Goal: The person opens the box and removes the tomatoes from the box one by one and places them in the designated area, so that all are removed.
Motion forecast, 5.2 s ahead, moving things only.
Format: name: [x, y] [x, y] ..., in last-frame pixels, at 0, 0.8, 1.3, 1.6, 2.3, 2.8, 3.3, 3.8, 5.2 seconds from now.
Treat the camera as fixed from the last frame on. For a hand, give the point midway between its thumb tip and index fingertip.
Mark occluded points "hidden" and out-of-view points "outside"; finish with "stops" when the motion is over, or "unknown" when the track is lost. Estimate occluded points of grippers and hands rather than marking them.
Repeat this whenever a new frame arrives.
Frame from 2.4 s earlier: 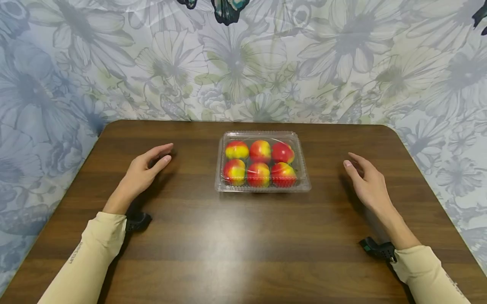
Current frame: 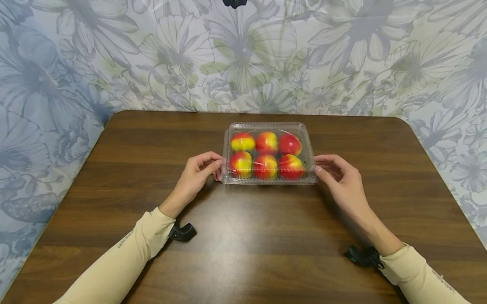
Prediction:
left hand: [222, 163] [221, 167] [222, 164] [222, 164] [222, 168] [224, 172] stops
right hand: [316, 164] [315, 172] [316, 172] [315, 173] [316, 174] [316, 175] [316, 176] [317, 177] [316, 182]

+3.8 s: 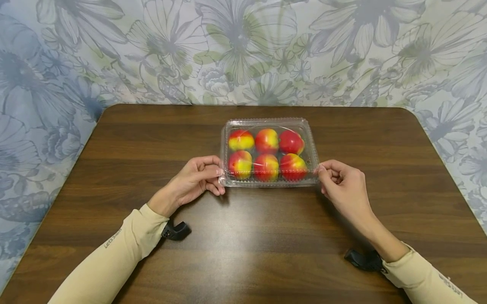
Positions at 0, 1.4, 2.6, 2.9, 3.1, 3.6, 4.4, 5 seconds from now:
left hand: [221, 172] [221, 173] [223, 173] [222, 173] [223, 173] [223, 173] [223, 172] [236, 185]
right hand: [318, 172] [317, 178] [299, 178] stops

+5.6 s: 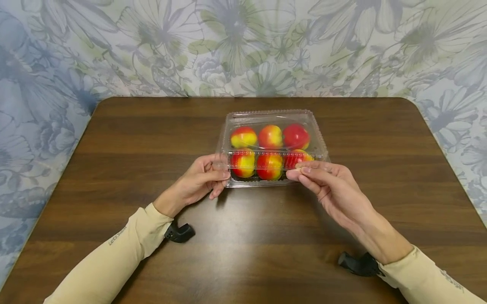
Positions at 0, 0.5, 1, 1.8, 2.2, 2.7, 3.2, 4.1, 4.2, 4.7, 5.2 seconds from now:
clear plastic clamshell box: [272, 150] [269, 152] [269, 152] [269, 150] [268, 148] [268, 148] [267, 148] [267, 156] stops
left hand: [226, 175] [222, 176] [221, 176] [220, 177] [219, 176] [219, 176] [217, 178] [215, 188] [215, 189] stops
right hand: [302, 169] [303, 164] [318, 147] [324, 122] [324, 106] [323, 92] [318, 98] [311, 109] [311, 110] [308, 114] [306, 117]

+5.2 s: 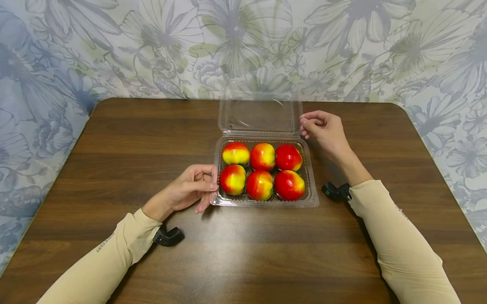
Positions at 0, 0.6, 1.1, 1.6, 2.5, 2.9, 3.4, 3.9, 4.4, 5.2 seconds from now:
left hand: [212, 191] [212, 192] [213, 191] [213, 188] [213, 179] [212, 175] [212, 173] stops
right hand: [302, 119] [301, 122] [300, 123] [300, 123] [309, 142] [311, 148] [310, 146] [305, 163] [302, 176] [291, 186]

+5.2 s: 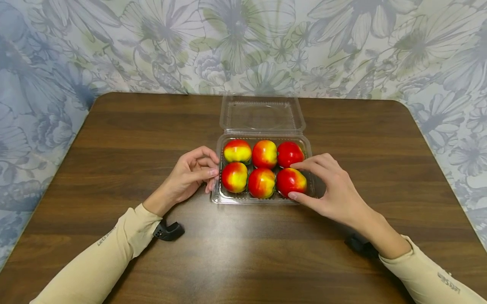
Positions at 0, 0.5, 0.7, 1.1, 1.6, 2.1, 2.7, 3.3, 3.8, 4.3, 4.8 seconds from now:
red and yellow tomato: [291, 182] [292, 181] [294, 179] [294, 179] [297, 174] [314, 158] [341, 135] [343, 118] [339, 107] [336, 104] [334, 109]
right hand: [292, 184] [291, 181] [293, 179] [295, 177] [301, 173] [319, 156] [346, 130] [348, 111] [343, 101] [341, 97] [336, 101]

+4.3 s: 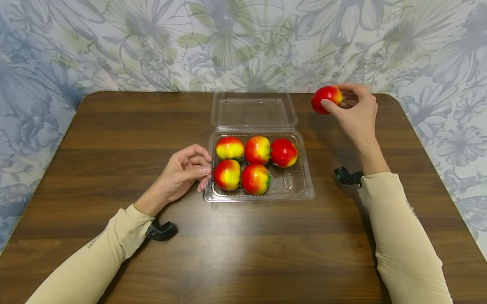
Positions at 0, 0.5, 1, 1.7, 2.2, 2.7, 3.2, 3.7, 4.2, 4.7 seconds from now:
red and yellow tomato: [327, 100] [325, 104] [325, 107] [317, 113] stops
right hand: [331, 92] [327, 97] [324, 103] [315, 108] [319, 105] [323, 101] [326, 95] [314, 100] [305, 117] [307, 127]

